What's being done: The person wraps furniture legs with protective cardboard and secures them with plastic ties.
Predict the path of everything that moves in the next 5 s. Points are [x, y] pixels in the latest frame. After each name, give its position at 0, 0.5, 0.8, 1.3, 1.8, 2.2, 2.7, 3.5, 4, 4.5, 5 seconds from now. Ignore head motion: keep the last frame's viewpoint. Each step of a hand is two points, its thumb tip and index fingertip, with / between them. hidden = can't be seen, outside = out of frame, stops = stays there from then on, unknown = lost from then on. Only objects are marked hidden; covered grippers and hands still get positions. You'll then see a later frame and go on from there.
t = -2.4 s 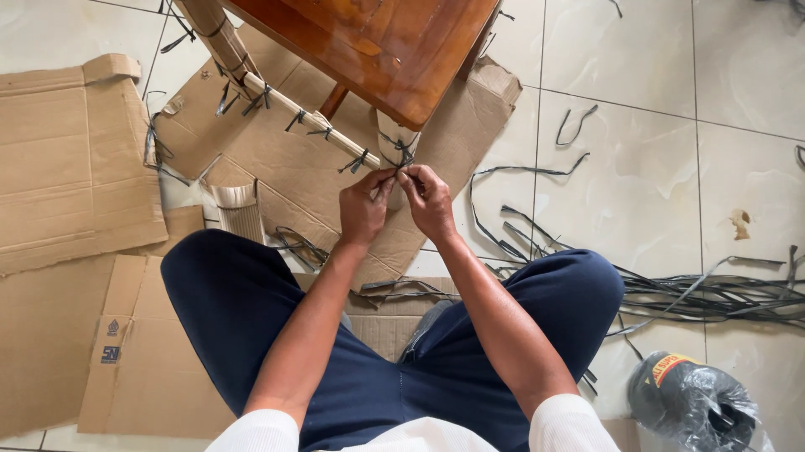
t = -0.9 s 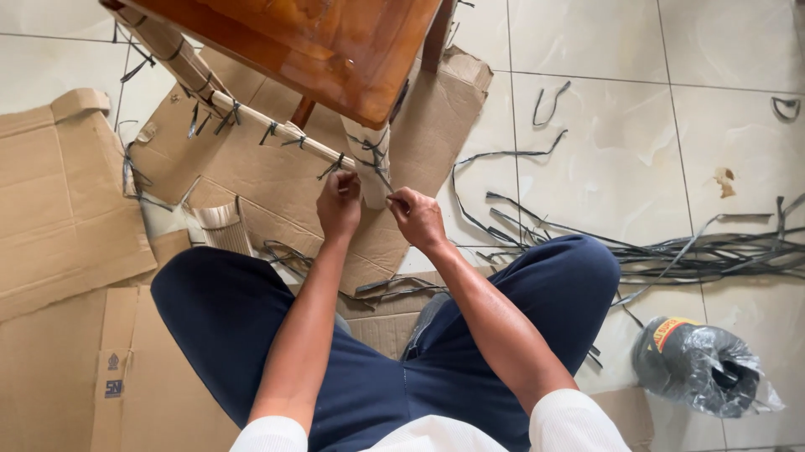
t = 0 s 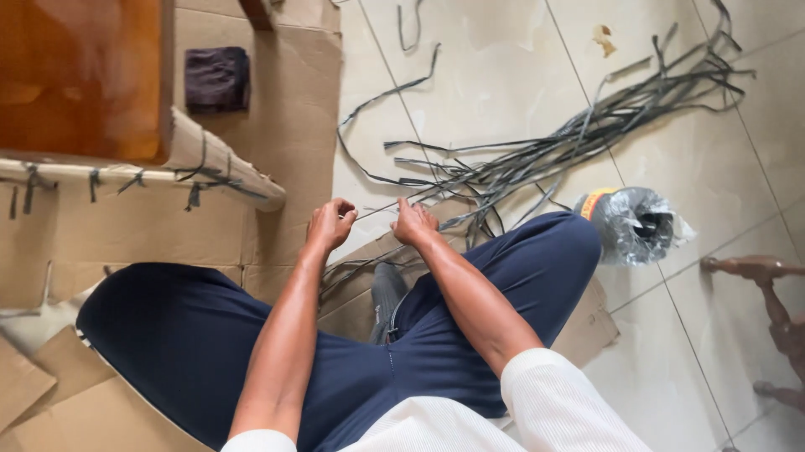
thin black plastic tie: hidden hidden hidden hidden hidden hidden hidden hidden [402, 213] [364, 212] [367, 206]
bundle of black plastic ties: [572, 141] [572, 141] [572, 141] [572, 141] [552, 143] [564, 142] stops
left hand: [355, 211]/[351, 208] [365, 217]/[361, 215] [364, 215]/[361, 213] [365, 212]/[360, 209] [370, 214]/[365, 210] [368, 214]/[364, 209] [367, 211]/[362, 207] [367, 210]/[362, 207] [369, 206]/[366, 206] [365, 185]/[366, 187] [366, 198]/[366, 202]
right hand: [391, 225]/[400, 202] [416, 215]/[422, 201] [399, 199]/[402, 190] [421, 206]/[434, 186] [431, 200]/[438, 191] [422, 177]/[426, 160] [432, 202]/[433, 196] [422, 210]/[429, 206] [413, 195]/[410, 186] [376, 200]/[374, 207] [366, 211]/[368, 215]

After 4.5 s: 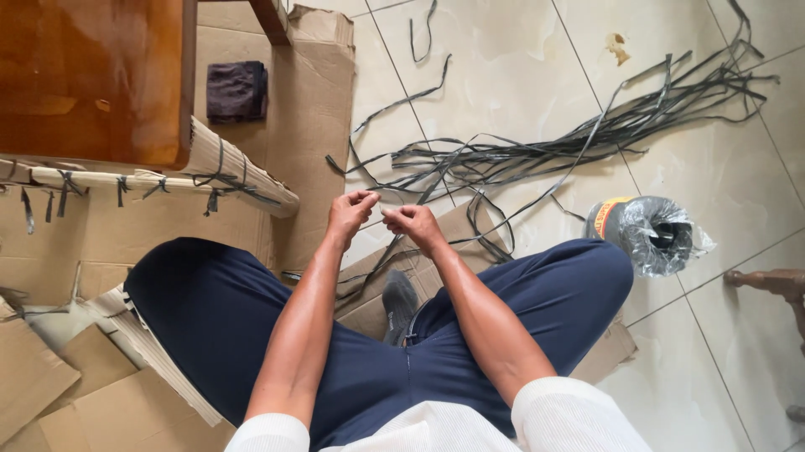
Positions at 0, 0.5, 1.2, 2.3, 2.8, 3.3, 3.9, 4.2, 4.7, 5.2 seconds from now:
thin black plastic tie: [375, 222] [378, 216] [356, 214] [276, 241] [334, 169] [259, 156] [278, 171] [248, 190] [275, 193] [278, 208]
left hand: [376, 195]/[377, 197] [377, 208]/[377, 211] [355, 210]/[358, 218] [260, 243]/[261, 248] [210, 216]/[217, 221] [207, 187]/[200, 159] [223, 209]/[230, 213] [244, 203]/[249, 202] [270, 203]/[272, 204] [281, 208]/[283, 211]
right hand: [387, 210]/[385, 217] [377, 221]/[378, 225] [359, 214]/[358, 222] [285, 236]/[293, 240] [342, 130]/[346, 138] [257, 147]/[251, 140] [277, 162]/[282, 167] [288, 167]/[292, 173] [274, 185]/[278, 188] [269, 193]/[272, 196]

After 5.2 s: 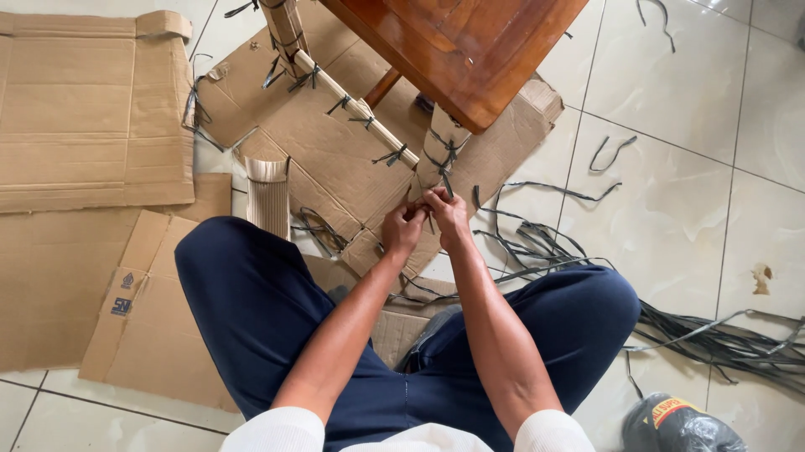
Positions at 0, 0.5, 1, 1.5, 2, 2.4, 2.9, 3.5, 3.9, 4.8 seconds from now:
thin black plastic tie: [423, 207] [423, 197] [425, 198] [422, 189] [422, 195] [424, 193] stops
left hand: [425, 209]/[422, 212] [416, 196]/[419, 197] [420, 205]/[418, 202] [414, 196]/[416, 190] [418, 192]/[418, 190] [422, 200]/[425, 186] [421, 198]/[415, 197] [410, 184]/[406, 183] [408, 181]/[405, 181] [416, 200]/[418, 197]
right hand: [426, 192]/[425, 196] [428, 192]/[426, 198] [429, 199]/[432, 193] [423, 196]/[427, 194] [427, 193]/[430, 192] [429, 197]/[431, 191] [439, 196]/[444, 191] [451, 191]/[454, 189] [453, 186]/[458, 185] [433, 195]/[431, 187]

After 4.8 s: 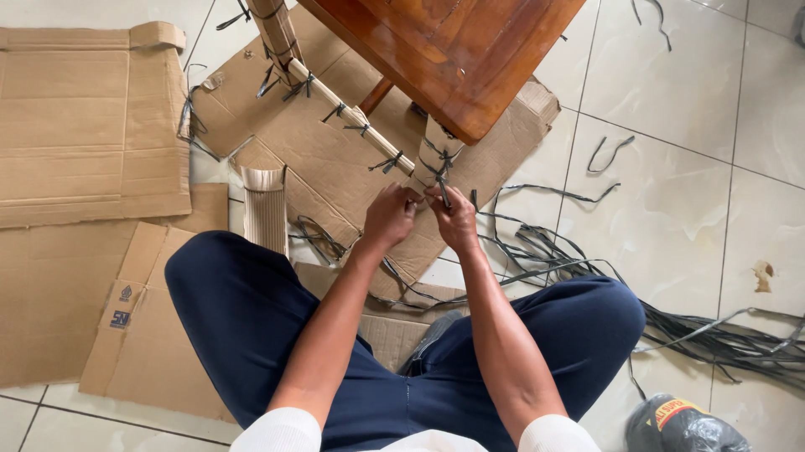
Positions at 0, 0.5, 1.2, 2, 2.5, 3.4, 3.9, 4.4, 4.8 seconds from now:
left hand: [415, 203]/[418, 200] [411, 190]/[416, 188] [425, 188]/[428, 191] [425, 193]/[425, 199] [424, 194]/[426, 198] [423, 195]/[424, 197] [420, 195]/[424, 191] [423, 189]/[423, 190] [416, 180]/[414, 187]

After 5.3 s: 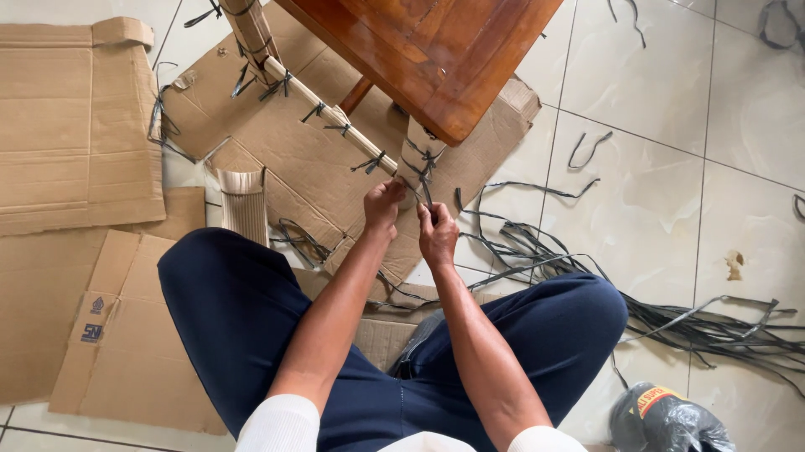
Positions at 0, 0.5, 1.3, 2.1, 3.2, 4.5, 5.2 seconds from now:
long black plastic tie: [301, 242] [301, 242] [298, 221] [284, 177] [351, 208] [409, 199] [464, 158]
left hand: [400, 182]/[403, 186] [373, 173]/[379, 178] [317, 228]/[308, 220] [286, 179]/[286, 173] [335, 205]/[332, 200] [391, 274]/[391, 265] [391, 192]/[384, 178]
right hand: [422, 205]/[424, 210] [412, 210]/[414, 213] [362, 250]/[374, 244] [364, 219]/[369, 216] [424, 207]/[422, 213] [437, 197]/[432, 203] [475, 167]/[473, 166]

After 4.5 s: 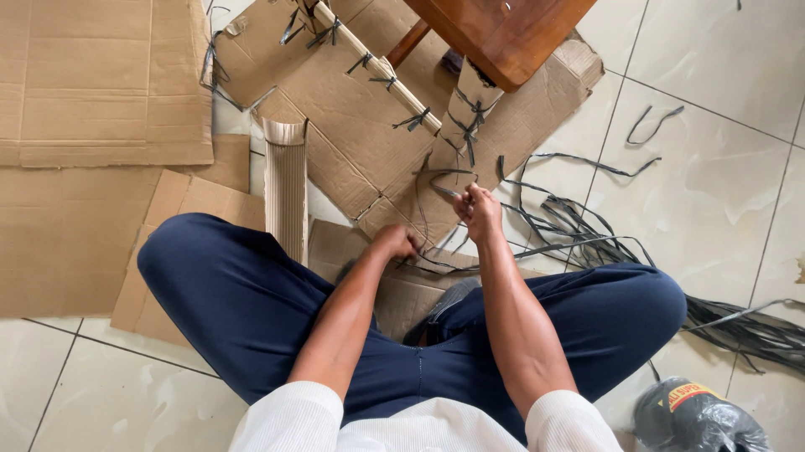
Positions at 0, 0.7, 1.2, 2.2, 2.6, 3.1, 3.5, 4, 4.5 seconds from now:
long black plastic tie: [443, 188] [505, 151] [463, 210] [467, 214] [465, 203] [462, 187] [459, 223] [447, 230] [453, 233]
left hand: [415, 257]/[416, 248] [423, 176]/[417, 159] [446, 174]/[416, 152] [398, 181]/[402, 171] [395, 171]/[399, 163] [422, 198]/[420, 197] [438, 209]/[439, 211] [447, 218]/[448, 217] [448, 212]/[451, 218]
right hand: [472, 184]/[467, 189] [519, 154]/[517, 152] [449, 160]/[450, 154] [430, 172]/[424, 164] [435, 168]/[434, 155] [479, 186]/[476, 194] [472, 211]/[469, 210] [456, 216]/[454, 219] [450, 229]/[444, 233]

